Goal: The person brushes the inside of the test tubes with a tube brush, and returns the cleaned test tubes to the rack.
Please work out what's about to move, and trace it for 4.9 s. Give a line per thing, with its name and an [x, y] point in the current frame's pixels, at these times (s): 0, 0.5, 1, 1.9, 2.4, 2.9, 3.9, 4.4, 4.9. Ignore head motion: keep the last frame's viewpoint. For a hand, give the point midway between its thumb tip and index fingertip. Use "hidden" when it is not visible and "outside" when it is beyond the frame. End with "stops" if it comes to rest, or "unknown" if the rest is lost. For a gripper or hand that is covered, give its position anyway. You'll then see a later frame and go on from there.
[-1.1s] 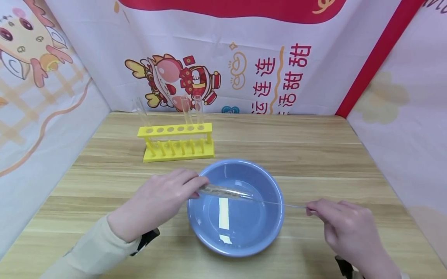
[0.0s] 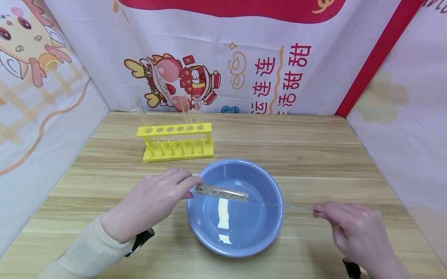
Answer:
clear glass test tube: [198, 189] [201, 187] [200, 186] [217, 195] [219, 191] [217, 184] [204, 179] [200, 177] [196, 175]
wire-handled tube brush: [256, 201] [257, 201] [254, 202] [224, 199] [219, 193] [220, 188] [232, 186] [237, 186] [238, 183]
left hand: [194, 190] [194, 187] [195, 185] [211, 192] [212, 187] [209, 183] [198, 178] [194, 172] [191, 171]
right hand: [314, 211] [308, 216] [307, 218] [289, 207] [281, 203] [274, 203] [284, 201] [293, 202] [294, 201]

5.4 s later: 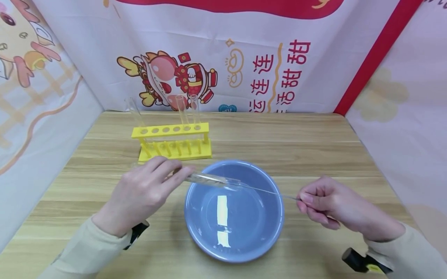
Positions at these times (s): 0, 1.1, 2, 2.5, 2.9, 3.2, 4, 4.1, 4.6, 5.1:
clear glass test tube: [187, 176] [181, 173] [176, 171] [176, 172] [178, 174] [179, 176] [177, 178] stops
wire-handled tube brush: [242, 185] [243, 183] [243, 181] [244, 182] [246, 184] [248, 186] [254, 190] [255, 192] [265, 199] [264, 200]
left hand: [185, 172] [178, 173] [175, 170] [175, 173] [178, 174] [178, 176] [177, 178] [177, 179] [175, 184] [177, 178]
right hand: [300, 206] [303, 204] [304, 194] [304, 190] [308, 190] [306, 191] [313, 194] [317, 195] [331, 203] [330, 207]

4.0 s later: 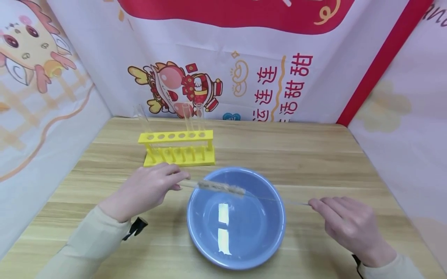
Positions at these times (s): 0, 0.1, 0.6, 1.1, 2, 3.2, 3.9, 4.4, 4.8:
clear glass test tube: [182, 182] [181, 183] [179, 186] [180, 183] [208, 197] [212, 200] [210, 204] [204, 203] [197, 200]
wire-handled tube brush: [256, 195] [257, 197] [267, 205] [266, 205] [231, 204] [212, 201] [218, 206] [229, 207] [244, 207]
left hand: [182, 182] [182, 183] [180, 187] [182, 182] [205, 197] [206, 202] [203, 205] [199, 206] [192, 200]
right hand: [313, 200] [317, 202] [331, 210] [330, 214] [295, 217] [266, 217] [277, 204] [291, 201] [305, 200]

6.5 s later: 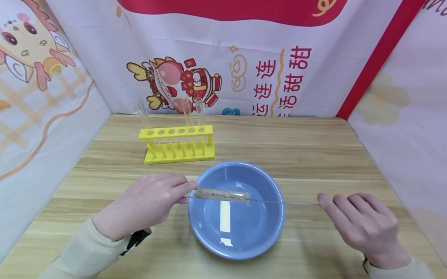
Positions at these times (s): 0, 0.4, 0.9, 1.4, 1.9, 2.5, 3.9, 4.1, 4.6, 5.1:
clear glass test tube: [194, 192] [194, 192] [194, 191] [193, 190] [213, 203] [212, 196] [201, 188] [199, 187] [192, 186] [185, 185]
wire-handled tube brush: [259, 201] [259, 203] [255, 205] [250, 204] [227, 208] [215, 198] [228, 193] [229, 193] [234, 192] [239, 192]
left hand: [189, 193] [190, 192] [189, 190] [189, 190] [206, 198] [207, 194] [195, 185] [193, 183] [188, 182] [181, 182]
right hand: [324, 195] [323, 200] [320, 202] [309, 205] [286, 210] [273, 206] [280, 206] [281, 207] [290, 209] [297, 211]

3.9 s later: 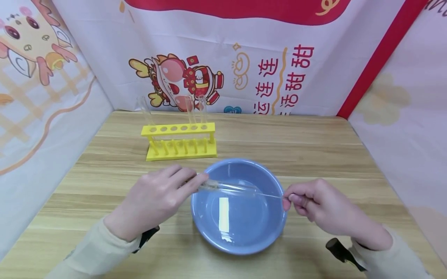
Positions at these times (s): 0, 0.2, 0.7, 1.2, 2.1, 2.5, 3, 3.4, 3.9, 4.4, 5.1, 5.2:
clear glass test tube: [206, 184] [205, 183] [198, 179] [190, 178] [191, 176] [192, 174] [186, 178] [178, 181] [174, 116] [167, 91] [166, 93] [167, 97]
wire-handled tube brush: [232, 190] [233, 190] [238, 189] [243, 189] [249, 187] [252, 185] [261, 188] [274, 195] [275, 197] [276, 199] stops
left hand: [200, 181] [198, 179] [194, 178] [186, 178] [186, 178] [185, 176] [180, 181] [174, 183] [163, 126] [164, 103] [170, 107] [170, 109]
right hand: [284, 203] [285, 204] [294, 206] [301, 208] [306, 199] [301, 191] [311, 190] [321, 193] [319, 201] [320, 205] stops

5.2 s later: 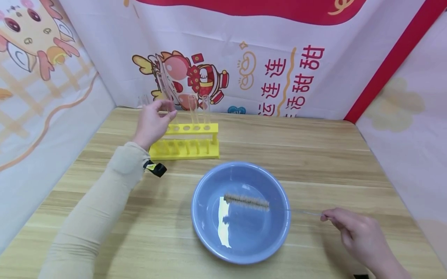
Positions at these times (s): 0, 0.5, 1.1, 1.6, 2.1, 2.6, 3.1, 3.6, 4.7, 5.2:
clear glass test tube: [168, 101] [172, 119] [166, 114] stops
wire-handled tube brush: [278, 208] [276, 209] [277, 206] [279, 203] [276, 202] [255, 209] [272, 204] [290, 193] [268, 202] hidden
clear glass test tube: [196, 122] [196, 122] [196, 122] [196, 122] [195, 121] [195, 107] [188, 117] [180, 174] [189, 180] [194, 184]
left hand: [173, 109] [175, 118] [166, 115] [187, 113] [195, 116] [196, 106] [193, 121] [184, 175] [192, 180] [196, 184]
right hand: [323, 217] [322, 217] [323, 217] [327, 216] [322, 213] [299, 212] [318, 215] [340, 210] [324, 214] unknown

